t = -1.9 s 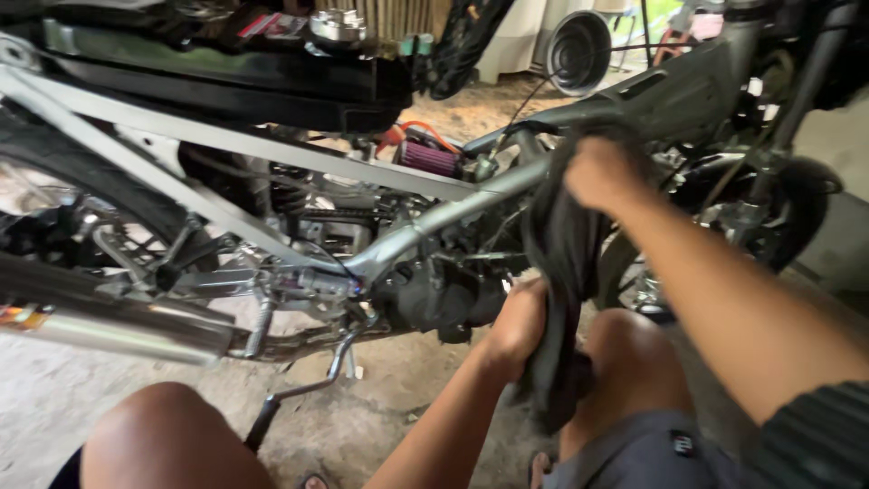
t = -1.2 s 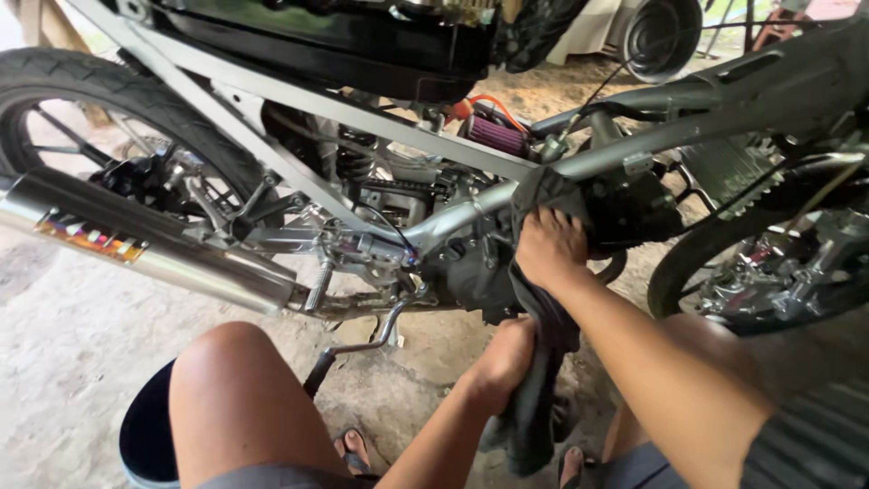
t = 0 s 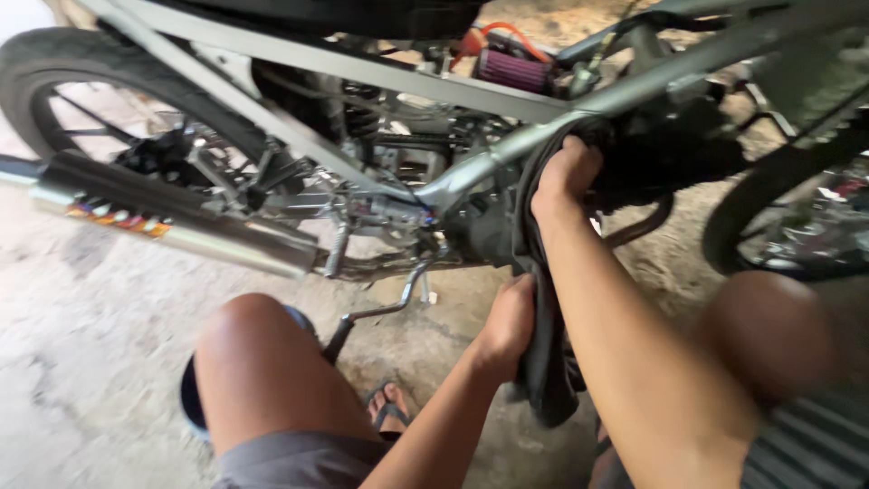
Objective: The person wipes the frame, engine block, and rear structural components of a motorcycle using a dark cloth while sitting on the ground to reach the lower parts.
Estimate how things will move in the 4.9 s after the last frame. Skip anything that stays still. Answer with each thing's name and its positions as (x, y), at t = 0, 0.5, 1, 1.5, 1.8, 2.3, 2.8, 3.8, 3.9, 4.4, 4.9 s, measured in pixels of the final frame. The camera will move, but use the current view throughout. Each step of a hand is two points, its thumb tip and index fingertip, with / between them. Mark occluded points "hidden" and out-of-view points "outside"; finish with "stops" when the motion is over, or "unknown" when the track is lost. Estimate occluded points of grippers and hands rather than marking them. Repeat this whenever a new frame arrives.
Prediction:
dark grey cloth: (543, 285) (514, 304) (655, 244) (791, 275) (827, 230) (855, 145) (778, 226) (548, 297) (523, 308) (452, 312) (362, 267)
left hand: (535, 278)/(571, 285) (521, 278)/(554, 288) (662, 252)/(693, 285) (834, 253)/(866, 292) (836, 208)/outside (825, 157)/(863, 173) (784, 229)/(820, 258) (548, 361)/(565, 371) (538, 356)/(549, 367) (460, 367)/(474, 373) (366, 301)/(387, 313)
right hand: (568, 136)/(564, 130) (499, 164)/(492, 165) (707, 88)/(700, 84) (815, 56)/(821, 53) outside outside (774, 40)/(823, 13) (468, 180)/(481, 142) (443, 183)/(453, 145) (415, 175)/(424, 161) (286, 159)/(285, 116)

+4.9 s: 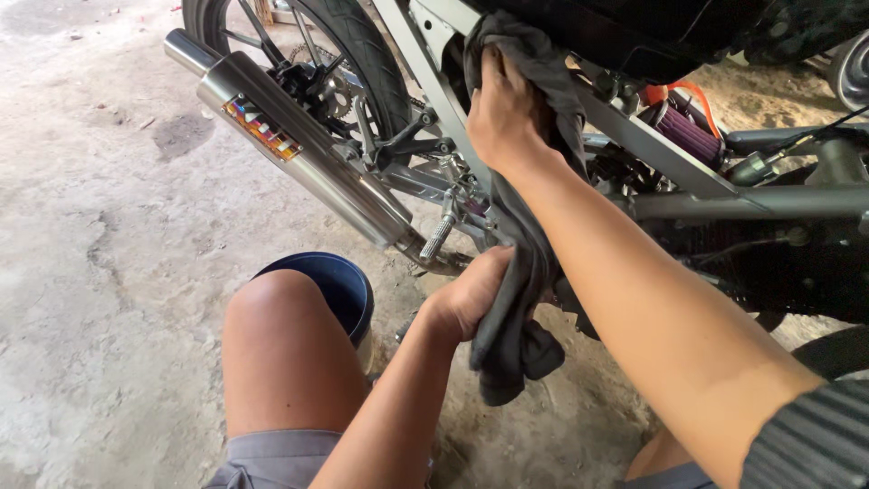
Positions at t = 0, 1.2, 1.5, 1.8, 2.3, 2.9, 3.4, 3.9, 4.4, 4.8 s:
dark grey cloth: (530, 224) (514, 259) (462, 181) (503, 240) (510, 241) (521, 268) (495, 241) (479, 239) (479, 247) (474, 257)
left hand: (534, 259)/(551, 278) (524, 276)/(544, 293) (459, 193)/(483, 215) (498, 254)/(523, 269) (520, 262)/(541, 284) (538, 285)/(554, 309) (503, 259)/(515, 281) (487, 253)/(501, 270) (486, 264)/(502, 282) (481, 271)/(495, 289)
right hand: (481, 92)/(497, 47) (448, 176)/(432, 147) (399, 81)/(383, 46) (445, 153)/(432, 122) (445, 150)/(437, 127) (459, 178)/(449, 154) (431, 141)/(424, 122) (426, 154)/(417, 127) (430, 158)/(425, 122) (436, 170)/(442, 128)

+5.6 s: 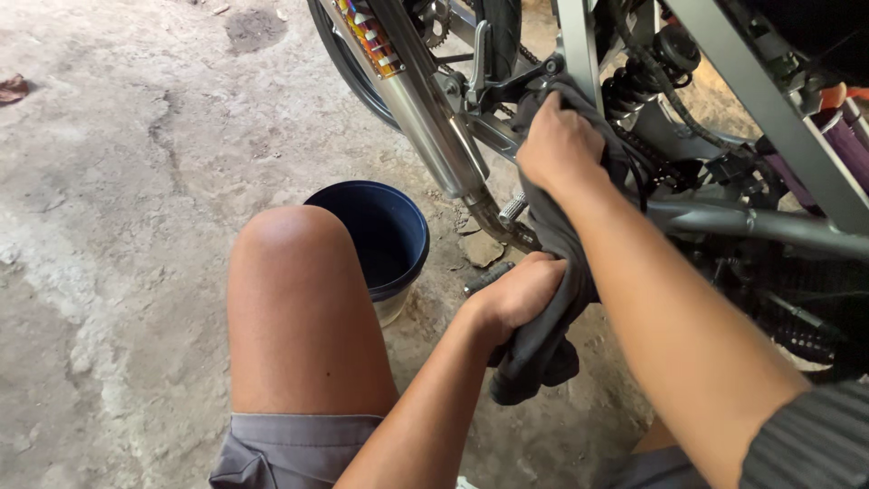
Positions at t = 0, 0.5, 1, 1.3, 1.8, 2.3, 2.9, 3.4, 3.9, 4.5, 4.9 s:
dark grey cloth: (559, 242) (566, 259) (568, 239) (569, 243) (559, 227) (567, 229) (571, 247) (569, 260) (567, 256) (564, 237) (561, 244)
left hand: (571, 273)/(579, 299) (574, 276)/(581, 302) (567, 263)/(588, 278) (567, 265)/(584, 284) (562, 257)/(583, 276) (568, 261)/(587, 280) (574, 267)/(589, 286) (582, 274)/(593, 300) (575, 278)/(586, 303) (565, 260)/(590, 275) (569, 266)/(590, 288)
right hand: (537, 136)/(557, 107) (536, 162)/(540, 155) (528, 133)/(522, 108) (528, 155)/(521, 119) (517, 124)/(521, 109) (525, 126)/(527, 102) (534, 161)/(528, 137) (513, 166)/(508, 149) (510, 163)/(502, 140) (522, 135)/(520, 112) (501, 136)/(499, 112)

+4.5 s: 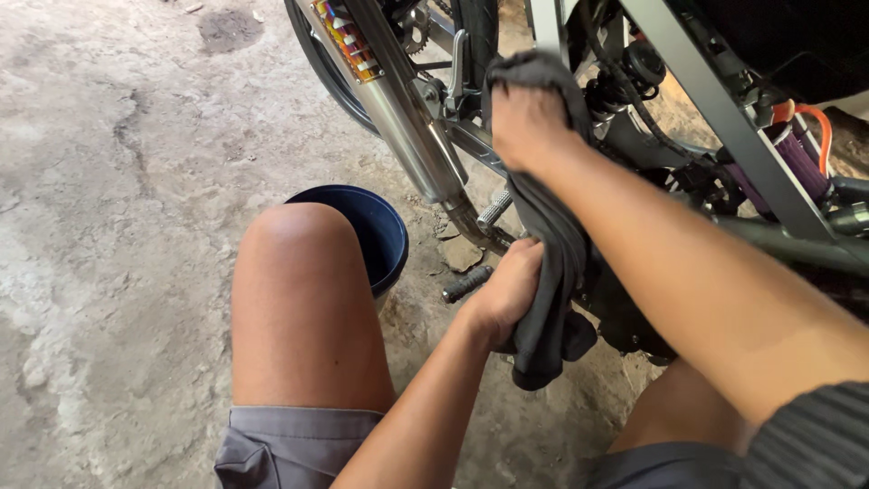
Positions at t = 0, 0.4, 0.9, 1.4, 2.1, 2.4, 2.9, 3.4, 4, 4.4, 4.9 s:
dark grey cloth: (551, 224) (549, 232) (535, 240) (529, 256) (533, 207) (527, 199) (519, 205) (507, 215) (529, 224) (523, 209) (529, 219)
left hand: (555, 246)/(580, 261) (559, 253)/(579, 273) (554, 264)/(569, 284) (557, 272)/(570, 292) (552, 248)/(574, 266) (540, 240)/(565, 253) (535, 234)/(561, 249) (540, 234)/(570, 249) (543, 253)/(565, 274) (535, 240)/(560, 255) (538, 247)/(559, 266)
right hand: (508, 122)/(505, 100) (487, 124)/(485, 99) (482, 131)/(475, 93) (468, 145)/(466, 135) (501, 79)/(491, 60) (489, 55)/(469, 45) (463, 46)/(458, 21) (446, 87)/(444, 32) (483, 127)/(461, 97) (479, 104)/(473, 104) (481, 116)/(471, 107)

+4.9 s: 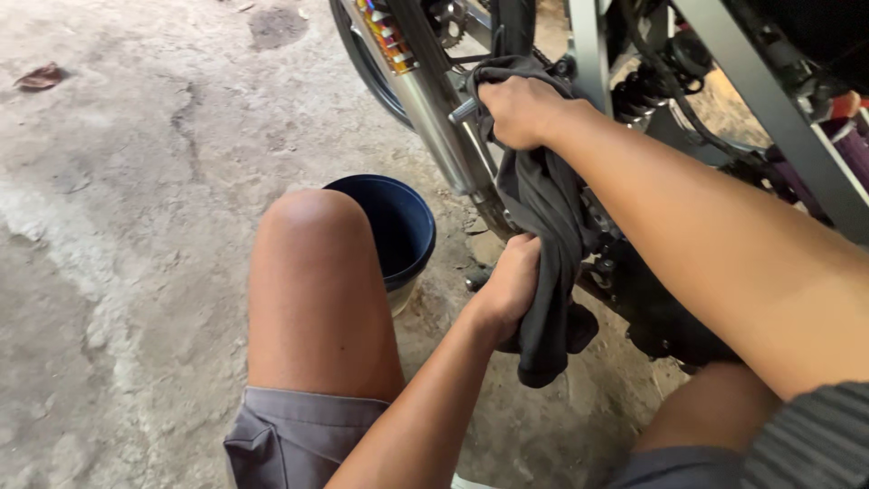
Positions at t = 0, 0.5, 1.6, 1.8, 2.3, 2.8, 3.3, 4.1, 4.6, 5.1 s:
dark grey cloth: (546, 215) (551, 214) (539, 209) (536, 209) (540, 209) (545, 218) (542, 224) (480, 198) (482, 216) (517, 196)
left hand: (552, 239)/(572, 259) (550, 242)/(574, 255) (542, 224)/(567, 232) (543, 224)/(568, 233) (545, 226)/(568, 238) (546, 232)/(572, 243) (552, 238)/(574, 258) (530, 230)/(561, 237) (535, 239)/(557, 243) (527, 221)/(555, 236)
right hand: (503, 115)/(495, 108) (515, 109)/(492, 88) (491, 95)/(476, 86) (494, 94)/(487, 90) (489, 96)/(491, 93) (497, 104)/(494, 97) (512, 114)/(506, 104) (493, 83)/(487, 81) (437, 130)/(454, 87) (499, 35)/(501, 29)

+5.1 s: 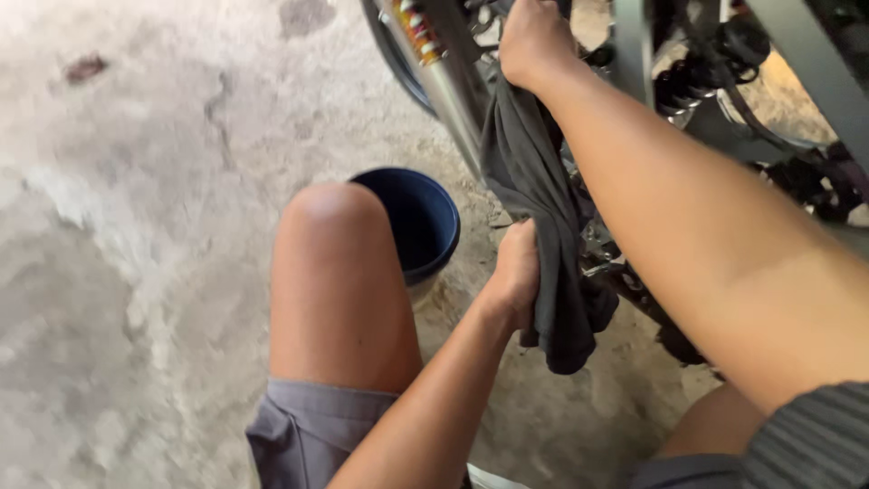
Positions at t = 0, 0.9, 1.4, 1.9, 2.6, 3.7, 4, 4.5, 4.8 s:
dark grey cloth: (540, 190) (678, 256) (692, 335) (679, 400) (596, 374) (585, 337) (609, 377) (568, 366) (538, 347)
left hand: (549, 215)/(579, 230) (648, 337)/(658, 358) (665, 393)/(667, 412) (678, 438)/(679, 459) (622, 403)/(623, 419) (586, 402)/(584, 414) (602, 414)/(602, 430) (624, 421)/(615, 428) (598, 424)/(582, 434)
right hand: (521, 25)/(525, 20) (726, 158)/(778, 96) (731, 250)/(772, 219) (727, 318)/(736, 299) (603, 313)/(596, 274) (554, 302)/(542, 273) (604, 312)/(603, 293) (587, 284)/(589, 283) (557, 321)/(542, 300)

